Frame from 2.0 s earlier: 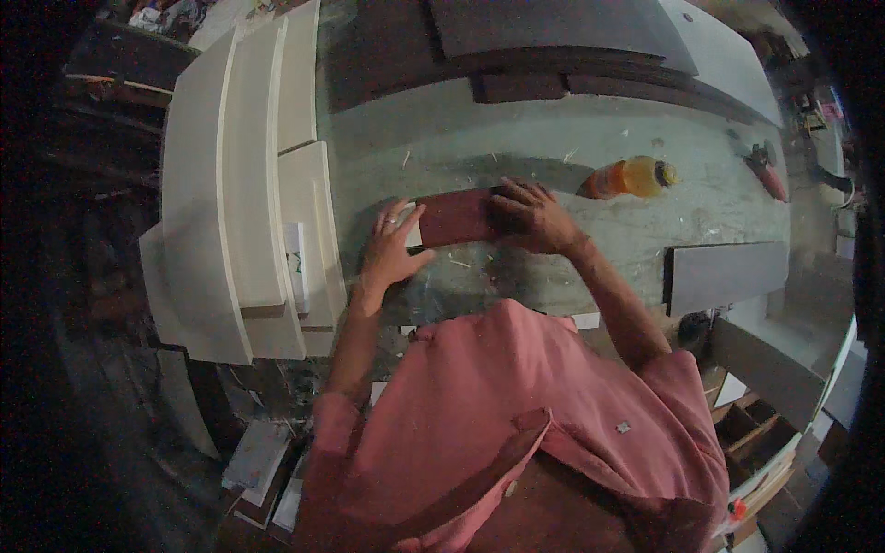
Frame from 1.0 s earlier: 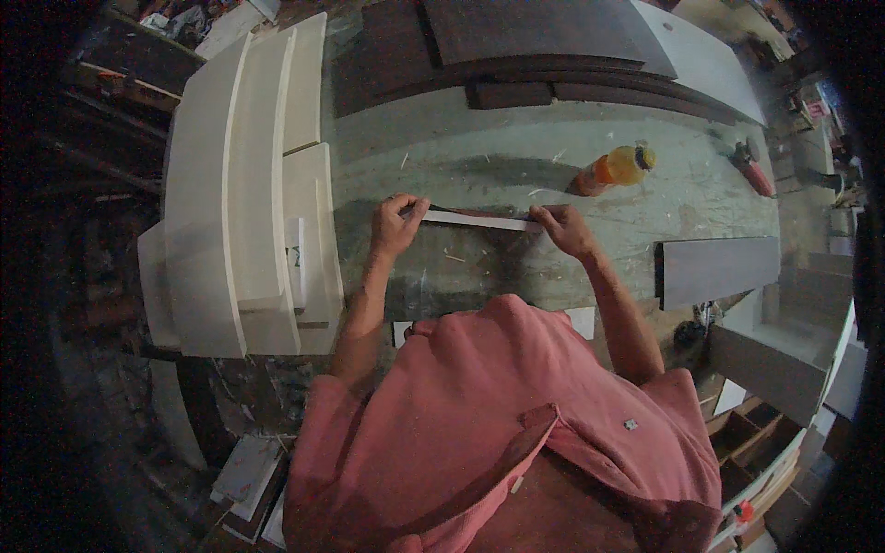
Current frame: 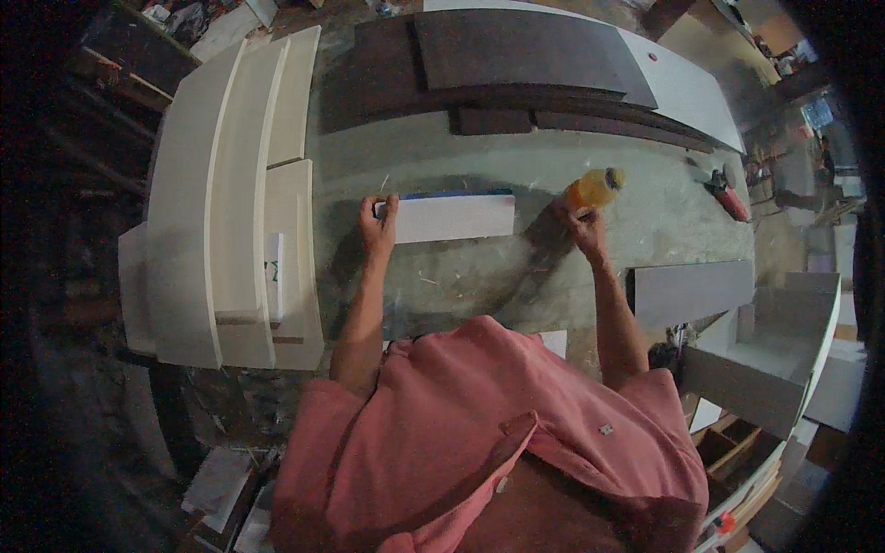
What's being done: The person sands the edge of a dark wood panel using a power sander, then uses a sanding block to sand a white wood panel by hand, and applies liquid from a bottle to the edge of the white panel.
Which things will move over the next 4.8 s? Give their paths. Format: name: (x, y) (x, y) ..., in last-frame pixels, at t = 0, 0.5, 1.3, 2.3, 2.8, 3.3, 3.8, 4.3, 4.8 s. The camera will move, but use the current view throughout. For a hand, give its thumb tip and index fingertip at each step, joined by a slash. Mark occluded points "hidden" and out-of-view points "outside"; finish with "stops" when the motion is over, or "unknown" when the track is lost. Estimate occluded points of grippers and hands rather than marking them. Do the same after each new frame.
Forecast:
small white wood panel with sandpaper sheet: (447, 217) (447, 216) (497, 205) (496, 211) (489, 211) stops
plastic bottle of orange liquid: (589, 192) (611, 242) (626, 243) (616, 190) (609, 211) (626, 176) (610, 213) (617, 184) (635, 177)
left hand: (398, 197)/(388, 200) (414, 204)/(397, 192) (481, 191)/(474, 158) (476, 201)/(473, 171) (469, 204)/(464, 174) (469, 209)/(461, 178) (459, 207)/(449, 176) stops
right hand: (565, 218)/(572, 208) (611, 286)/(621, 261) (653, 222)/(638, 203) (610, 163)/(615, 163) (596, 180)/(606, 184) (612, 146)/(622, 143) (590, 186)/(605, 185) (606, 156)/(608, 149) (608, 156)/(617, 141)

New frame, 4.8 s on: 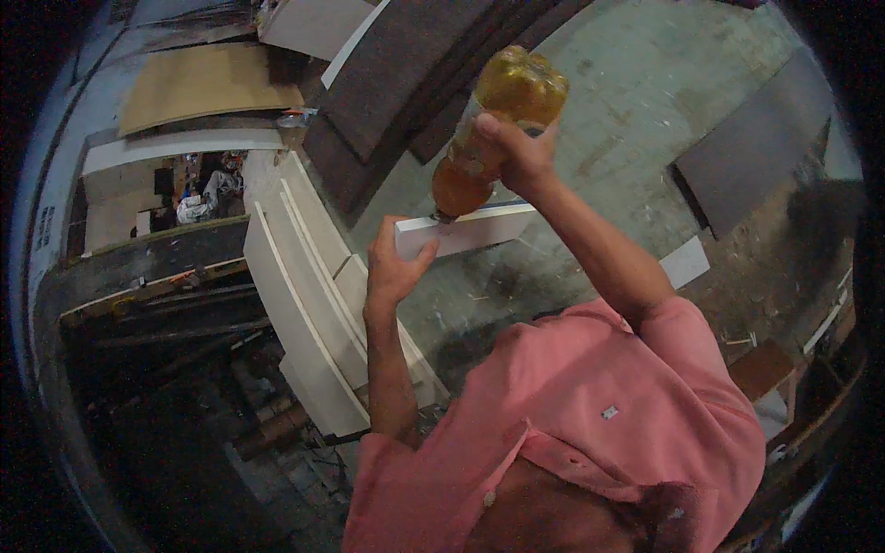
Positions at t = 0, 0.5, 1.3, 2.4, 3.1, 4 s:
small white wood panel with sandpaper sheet: (465, 231) (463, 228) (471, 225) (460, 230) (464, 247) (474, 264)
plastic bottle of orange liquid: (491, 133) (468, 130) (529, 131) (547, 142) (628, 81) (555, 112)
left hand: (434, 241)/(411, 223) (436, 240)/(411, 221) (438, 234)/(417, 214) (427, 243)/(402, 228) (430, 285)/(419, 260) (456, 303)/(446, 285)
right hand: (473, 121)/(497, 74) (441, 133)/(468, 70) (573, 88)/(547, 69) (528, 124)/(539, 93) (613, 117)/(601, 101) (532, 95)/(525, 70)

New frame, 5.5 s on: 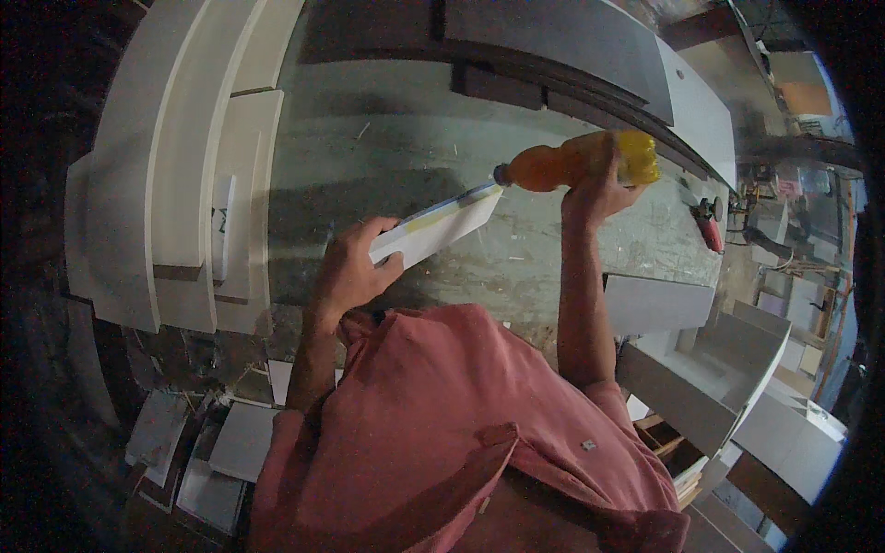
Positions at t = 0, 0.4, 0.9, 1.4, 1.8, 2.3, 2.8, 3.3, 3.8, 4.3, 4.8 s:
small white wood panel with sandpaper sheet: (436, 227) (436, 225) (436, 224) (435, 229) (438, 232) (437, 227) (412, 201) (445, 118) (482, 114) (489, 112) (495, 116)
plastic bottle of orange liquid: (578, 163) (578, 159) (569, 171) (543, 182) (539, 185) (556, 184) (653, 206) (609, 206) (637, 195) (676, 258) (680, 285)
left hand: (397, 255)/(394, 225) (395, 253)/(391, 222) (396, 248)/(390, 218) (410, 249)/(385, 195) (416, 250)/(384, 190) (411, 250)/(382, 194) (361, 235)/(350, 215) (366, 184)/(383, 176) (408, 183)/(423, 176) (414, 175)/(433, 172) (423, 183)/(434, 178)
right hand: (612, 140)/(637, 149) (593, 139)/(625, 145) (589, 155)/(615, 155) (564, 165)/(587, 157) (593, 168)/(595, 150) (574, 172)/(605, 165) (694, 218)/(683, 198) (675, 225)/(661, 189) (685, 223)/(675, 177) (694, 297)/(719, 232) (705, 345)/(739, 286)

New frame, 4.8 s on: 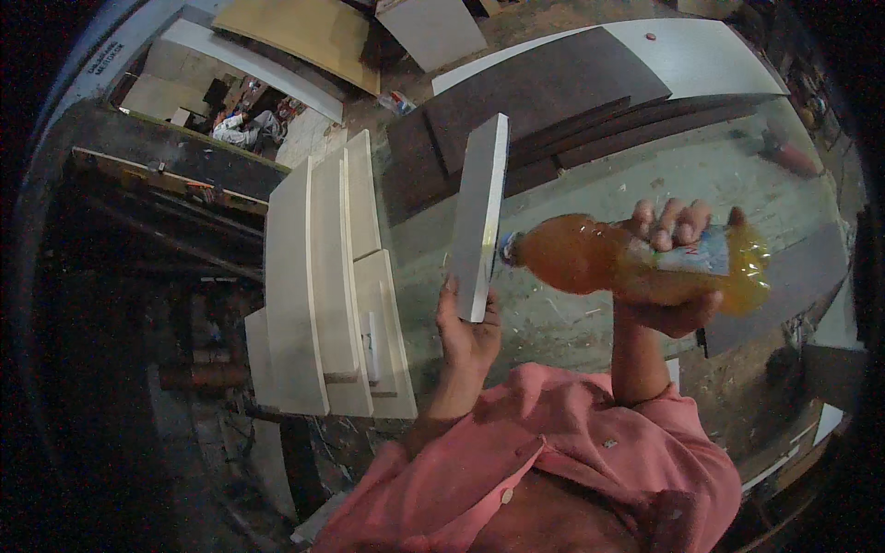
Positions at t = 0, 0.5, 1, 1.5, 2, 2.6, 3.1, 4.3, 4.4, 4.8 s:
small white wood panel with sandpaper sheet: (478, 216) (478, 216) (479, 218) (487, 233) (478, 226) (470, 222) (471, 221) (472, 251) (464, 265) (463, 285)
plastic bottle of orange liquid: (636, 260) (616, 238) (643, 152) (652, 88) (649, 123) (611, 214) (606, 103) (629, 179) (634, 202) (686, 222)
left hand: (447, 282)/(463, 275) (443, 279)/(460, 269) (444, 284)/(458, 275) (443, 291)/(458, 285) (438, 291)/(454, 282) (437, 286)/(451, 274) (442, 287)/(455, 274) (440, 304)/(450, 295) (438, 313)/(445, 303) (439, 334)/(445, 327)
right hand: (714, 308)/(741, 204) (646, 277)/(693, 176) (635, 146)/(685, 110) (642, 74)/(672, 67) (673, 114)/(678, 103) (616, 216)/(640, 167) (608, 73)/(643, 70) (616, 166)/(625, 126) (634, 215)/(630, 180) (672, 241)/(671, 227)

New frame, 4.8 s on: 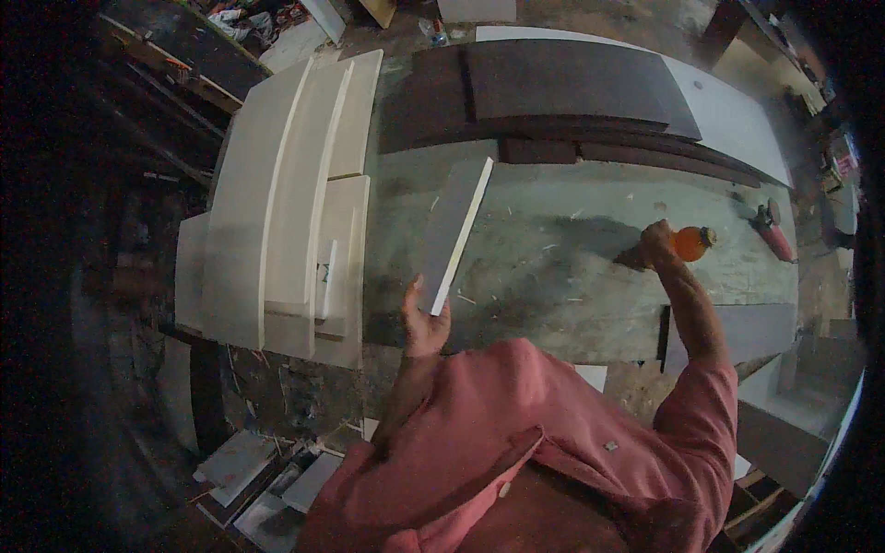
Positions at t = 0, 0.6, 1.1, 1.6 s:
small white wood panel with sandpaper sheet: (452, 235) (466, 227) (484, 248) (474, 238)
left hand: (413, 282)/(420, 275) (428, 265)/(430, 261) (453, 280)/(443, 273) (449, 266)/(443, 262)
right hand: (647, 258)/(649, 246) (609, 242)/(616, 222) (573, 252)/(577, 228) (603, 256)/(610, 241)

